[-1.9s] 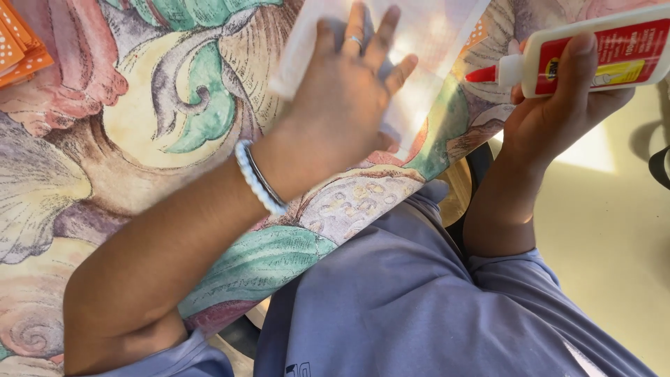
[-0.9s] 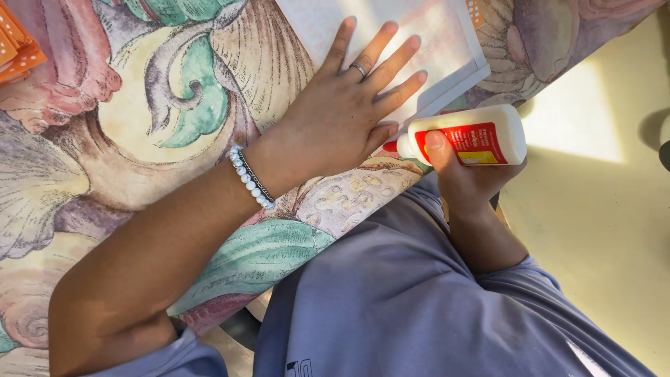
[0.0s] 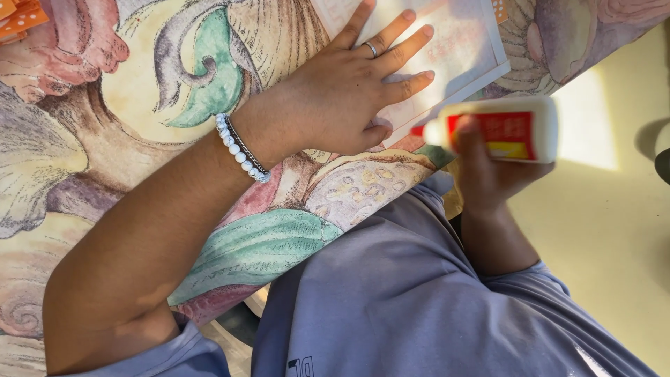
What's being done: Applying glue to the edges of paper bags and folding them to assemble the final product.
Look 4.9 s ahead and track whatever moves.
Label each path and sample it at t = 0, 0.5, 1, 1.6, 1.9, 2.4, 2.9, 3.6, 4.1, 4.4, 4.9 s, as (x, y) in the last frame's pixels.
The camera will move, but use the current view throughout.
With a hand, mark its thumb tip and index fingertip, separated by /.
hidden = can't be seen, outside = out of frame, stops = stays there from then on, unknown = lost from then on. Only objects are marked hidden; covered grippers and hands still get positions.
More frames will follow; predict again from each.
white glue bottle with red nozzle: (492, 131) (490, 136) (502, 124) (549, 100) (540, 106) (592, 78) (629, 26) outside stops
orange and white Waffle Haus paper bag: (408, 42) (408, 42) (408, 42) (408, 42) (408, 42) (408, 42) (408, 42) (440, 31) (438, 37) (454, 75) (409, 123)
left hand: (384, 129)/(431, 76) (381, 127)/(430, 76) (380, 127)/(429, 76) (380, 128)/(428, 76) (379, 130)/(428, 77) (380, 131)/(429, 77) (385, 133)/(430, 77) (387, 77)/(409, 76) outside outside (413, 68)/(412, 68)
right hand: (470, 115)/(488, 124) (474, 112)/(497, 124) (486, 101)/(501, 109) (529, 78)/(552, 97) (529, 83)/(550, 98) (572, 56)/(599, 70) (618, 12)/(653, 9) outside (494, 28)/outside (519, 54)/(520, 35) (449, 35)/(445, 45)

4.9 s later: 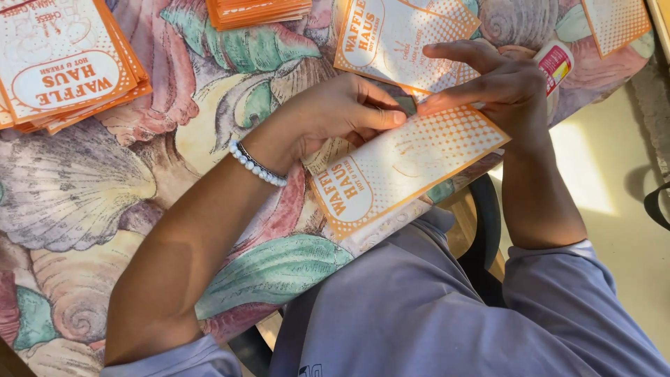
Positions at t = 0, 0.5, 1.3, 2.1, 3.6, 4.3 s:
orange and white Waffle Haus paper bag: (406, 162) (449, 123) (435, 113) (438, 122) (436, 144) (422, 117)
left hand: (408, 123)/(408, 122) (411, 92)/(416, 85) (421, 69)/(423, 57) (415, 67)/(418, 64) (421, 96)/(415, 75) (390, 72)/(384, 73)
right hand: (432, 101)/(430, 107) (591, 42)/(523, 0) (477, 73)/(564, 15) (488, 73)/(575, 21) (441, 70)/(460, 28) (441, 114)/(482, 64)

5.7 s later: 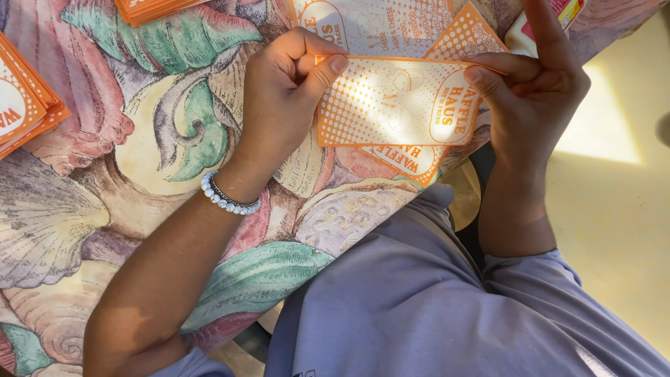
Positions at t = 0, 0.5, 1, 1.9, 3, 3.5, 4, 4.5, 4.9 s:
orange and white Waffle Haus paper bag: (398, 102) (407, 110) (385, 119) (402, 118) hidden outside outside outside outside
orange and white Waffle Haus paper bag: (445, 65) (445, 65) (445, 65) (445, 65) (445, 65) (445, 65) (445, 65) (414, 113) (407, 97)
orange and white Waffle Haus paper bag: (372, 26) (372, 26) (372, 26) (338, 35) (362, 12) (366, 36) (366, 36) (385, 7) outside
left hand: (341, 57)/(336, 62) (361, 125)/(381, 89) (336, 131)/(362, 91) (335, 102)/(353, 78) (313, 78)/(346, 9) (328, 97)/(358, 52) (330, 83)/(349, 57) (325, 35)/outside (327, 33)/(351, 4)
right hand: (467, 65)/(536, 2) (443, 60)/(447, 34) (418, 79)/(398, 70) (438, 138)/(455, 124) unknown

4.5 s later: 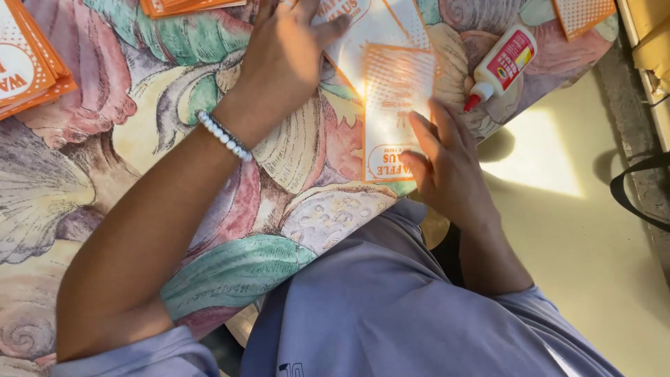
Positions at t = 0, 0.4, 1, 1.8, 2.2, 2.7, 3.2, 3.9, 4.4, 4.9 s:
white glue bottle with red nozzle: (502, 65) (502, 65) (502, 65) (502, 65) (502, 65) (502, 65) (499, 61) (454, 128) (433, 125) (416, 148)
orange and white Waffle Haus paper bag: (398, 111) (393, 96) (385, 154) (349, 36) (380, 48) (403, 48) (385, 71) (385, 77) stops
orange and white Waffle Haus paper bag: (377, 29) (382, 16) (377, 53) (377, 53) (377, 53) (377, 53) hidden hidden hidden hidden
left hand: (323, 47)/(345, 19) (326, 44)/(349, 22) (386, 89)/(391, 69) (371, 62)/(349, 61) (362, 65)/(326, 19) (369, 76)/(407, 56) (362, 129)/(391, 81) (346, 140)/(391, 99) stops
right hand: (406, 154)/(418, 115) (389, 164)/(428, 120) (452, 160)/(432, 163) (352, 117)/(383, 69) (432, 63)/(433, 64) (453, 55)/(469, 74) (484, 48)/(538, 24) (442, 121)/(471, 106) (401, 132)/(457, 99) (395, 143)/(463, 140)

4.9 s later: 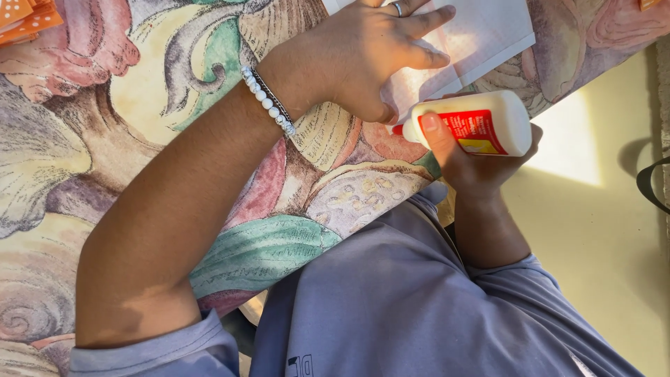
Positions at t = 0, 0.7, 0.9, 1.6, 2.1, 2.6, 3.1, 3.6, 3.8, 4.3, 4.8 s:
white glue bottle with red nozzle: (467, 126) (526, 94) (475, 129) (530, 95) (566, 83) (538, 96) (624, 75) (653, 93) (621, 101) (499, 152) (469, 165)
orange and white Waffle Haus paper bag: (440, 44) (440, 44) (440, 44) (440, 44) (440, 44) (440, 44) (428, 35) (427, 30) (434, 44) (428, 53) (431, 52)
left hand: (387, 109)/(445, 63) (384, 109)/(444, 61) (388, 106)/(445, 61) (384, 106)/(445, 60) (382, 112)/(444, 59) (383, 109)/(444, 60) (424, 126)/(458, 56) (448, 88)/(467, 35) (461, 91)/(494, 37) (401, 134)/(440, 81) (394, 138)/(437, 81)
right hand: (438, 117)/(518, 118) (488, 83)/(559, 99) (445, 112)/(514, 117) (496, 74)/(525, 79) (534, 67)/(580, 81) (506, 77)/(547, 87) (600, 59)/(638, 71) (616, 94)/(619, 91) (547, 116)/(575, 90) (445, 130)/(462, 132) (430, 135)/(453, 133)

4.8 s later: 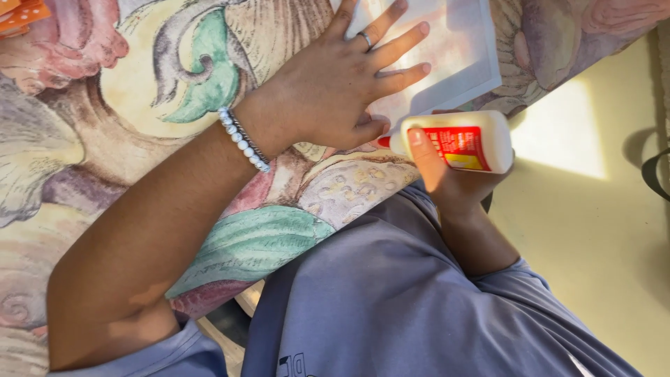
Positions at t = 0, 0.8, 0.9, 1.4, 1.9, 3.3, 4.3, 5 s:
white glue bottle with red nozzle: (450, 142) (523, 118) (493, 131) (508, 117) (528, 107) (595, 95) outside outside
orange and white Waffle Haus paper bag: (419, 42) (419, 42) (419, 42) (419, 42) (419, 42) (419, 42) (420, 24) (423, 21)
left hand: (389, 126)/(431, 68) (391, 123)/(436, 68) (390, 124)/(435, 68) (389, 124)/(435, 67) (387, 126)/(435, 69) (392, 127)/(438, 68) (393, 119)/(423, 99) (383, 113)/(416, 112)
right hand: (424, 123)/(448, 122) (491, 98)/(520, 103) (468, 110)/(488, 111) (483, 96)/(506, 105) (510, 89)/(545, 97) (585, 76)/(604, 94) outside (470, 6)/outside

